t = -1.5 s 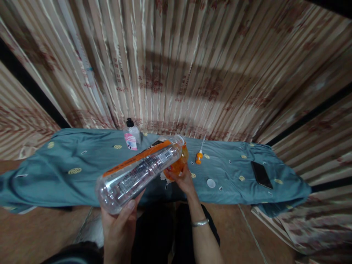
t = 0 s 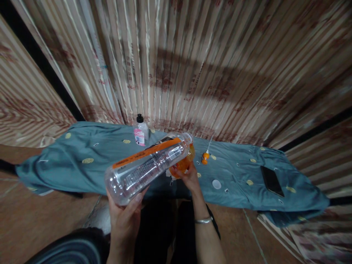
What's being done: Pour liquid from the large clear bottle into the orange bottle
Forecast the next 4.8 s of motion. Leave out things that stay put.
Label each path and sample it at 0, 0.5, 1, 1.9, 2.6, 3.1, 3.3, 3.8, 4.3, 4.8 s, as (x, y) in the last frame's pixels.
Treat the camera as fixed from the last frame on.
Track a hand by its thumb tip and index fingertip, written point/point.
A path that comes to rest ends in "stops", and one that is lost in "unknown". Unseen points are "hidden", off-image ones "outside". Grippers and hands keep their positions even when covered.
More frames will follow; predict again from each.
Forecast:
left hand: (143, 187)/(118, 165) (143, 185)/(120, 165) (143, 184)/(122, 165) (144, 186)/(123, 166) (146, 186)/(125, 167) (146, 187)/(123, 166) (146, 186)/(124, 167) (147, 187)/(126, 168) (147, 186)/(124, 165) (146, 186)/(117, 165)

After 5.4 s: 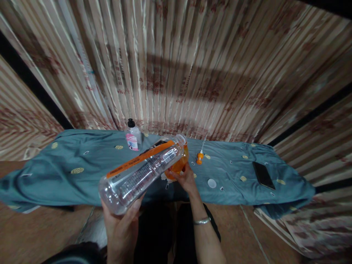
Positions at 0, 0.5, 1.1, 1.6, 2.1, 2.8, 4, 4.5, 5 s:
left hand: (141, 193)/(109, 173) (141, 192)/(110, 173) (140, 192)/(118, 175) (140, 194)/(117, 176) (139, 192)/(117, 176) (139, 192)/(120, 175) (141, 193)/(117, 174) (143, 192)/(119, 173) (142, 195)/(120, 175)

